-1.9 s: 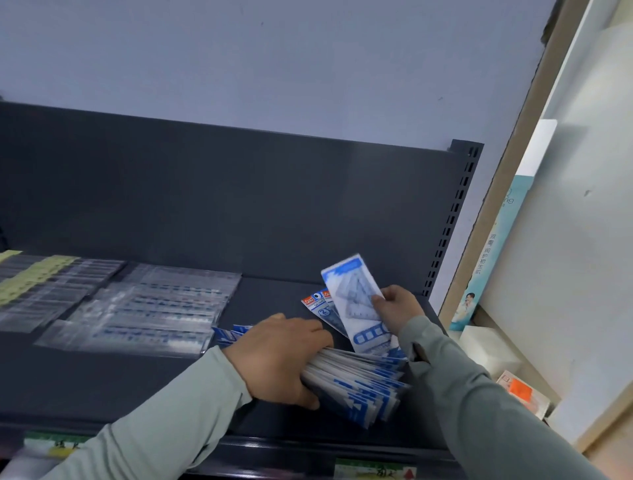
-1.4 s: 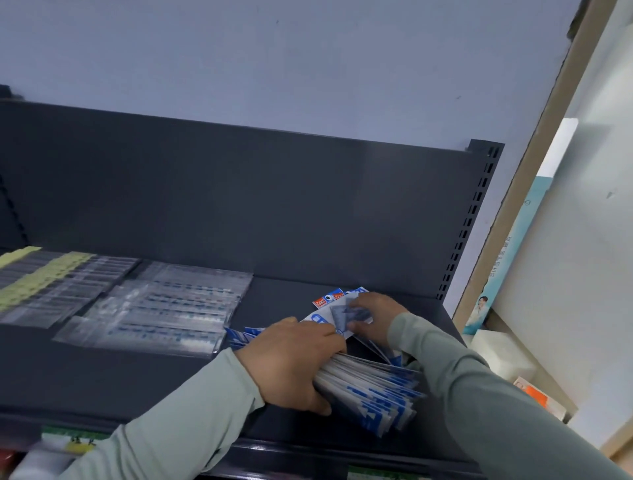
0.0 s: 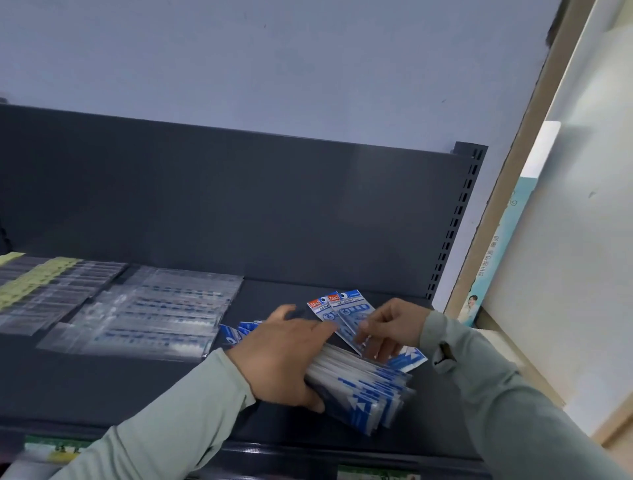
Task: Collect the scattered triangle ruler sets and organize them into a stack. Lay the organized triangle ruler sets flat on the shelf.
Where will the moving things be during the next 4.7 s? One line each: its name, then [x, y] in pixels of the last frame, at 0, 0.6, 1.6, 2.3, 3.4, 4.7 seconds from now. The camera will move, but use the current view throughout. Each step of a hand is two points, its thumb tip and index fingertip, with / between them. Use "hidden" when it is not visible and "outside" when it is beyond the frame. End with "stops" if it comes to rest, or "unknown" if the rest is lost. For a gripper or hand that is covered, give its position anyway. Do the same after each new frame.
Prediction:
stack of triangle ruler sets: [336, 379] [335, 377] [336, 379] [333, 349] [328, 341] [336, 314]
pair of triangle ruler sets: [358, 327] [364, 316] [358, 307] hidden hidden hidden
left hand: [328, 405]/[343, 325] [327, 405]/[333, 353] [325, 406]/[332, 347] [342, 382]/[342, 298] [298, 367]/[306, 314] [305, 327]/[300, 288]
right hand: [355, 325]/[355, 343] [376, 317]/[386, 303] [362, 336]/[380, 316] [392, 292]/[366, 326] [366, 374]/[380, 300] [365, 336]/[381, 301]

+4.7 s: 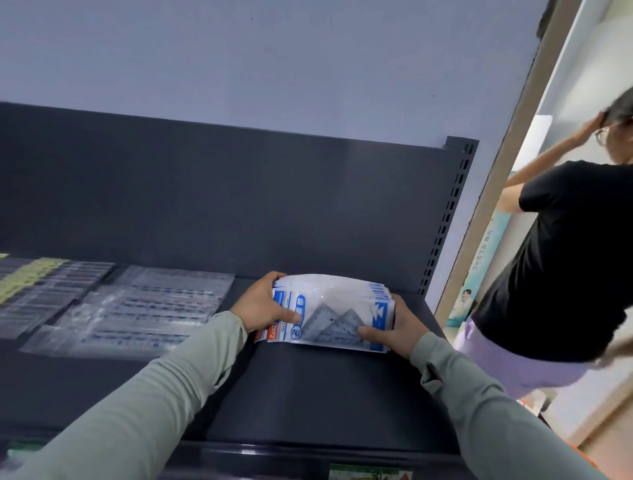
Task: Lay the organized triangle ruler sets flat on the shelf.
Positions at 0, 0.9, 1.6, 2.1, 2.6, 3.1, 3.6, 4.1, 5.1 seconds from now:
stack of triangle ruler sets: [328, 312] [336, 307] [329, 328] [331, 341] [332, 344] [331, 352] [331, 356] [332, 360] [331, 369]
left hand: [297, 325]/[292, 286] [326, 307]/[321, 273] [342, 324]/[323, 281] [343, 334]/[325, 293] [341, 340]/[319, 292] [337, 395]/[321, 324] [328, 399]/[324, 344] [321, 393]/[319, 341] [305, 296]/[296, 295]
right hand: [357, 333]/[373, 298] [353, 306]/[372, 265] [346, 307]/[351, 290] [346, 313]/[345, 298] [353, 326]/[349, 304] [351, 357]/[351, 323] [353, 379]/[352, 339] [359, 384]/[363, 339] [355, 293]/[371, 283]

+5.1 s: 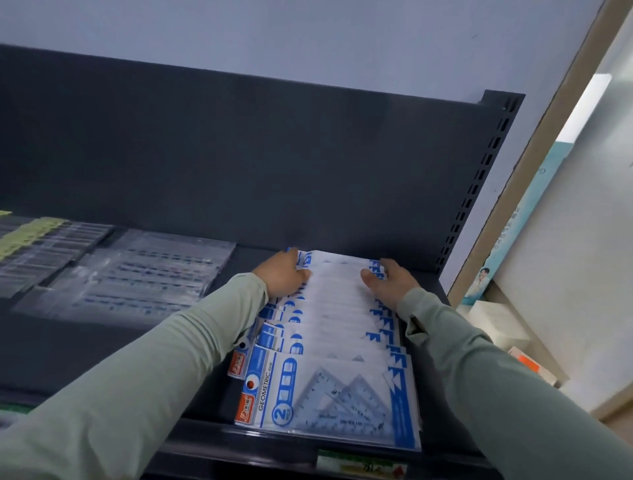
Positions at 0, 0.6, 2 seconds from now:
left hand: [307, 270]/[298, 268] [333, 281]/[330, 262] [307, 404]/[298, 310]
right hand: [361, 269]/[380, 259] [361, 281]/[366, 260] [353, 392]/[374, 319]

